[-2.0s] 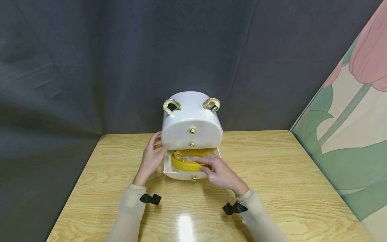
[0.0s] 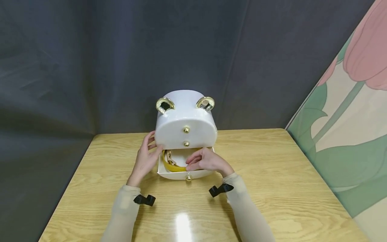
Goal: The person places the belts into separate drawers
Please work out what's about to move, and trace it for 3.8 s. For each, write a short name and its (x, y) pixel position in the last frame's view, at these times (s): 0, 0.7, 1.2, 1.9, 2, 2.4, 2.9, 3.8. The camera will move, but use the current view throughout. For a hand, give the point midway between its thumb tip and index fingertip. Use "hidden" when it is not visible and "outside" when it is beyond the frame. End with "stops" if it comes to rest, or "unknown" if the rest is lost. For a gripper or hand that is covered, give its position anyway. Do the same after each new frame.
right hand: (191, 167) (189, 168) (191, 169) (198, 166) (196, 165) (195, 166) (195, 165) (202, 163)

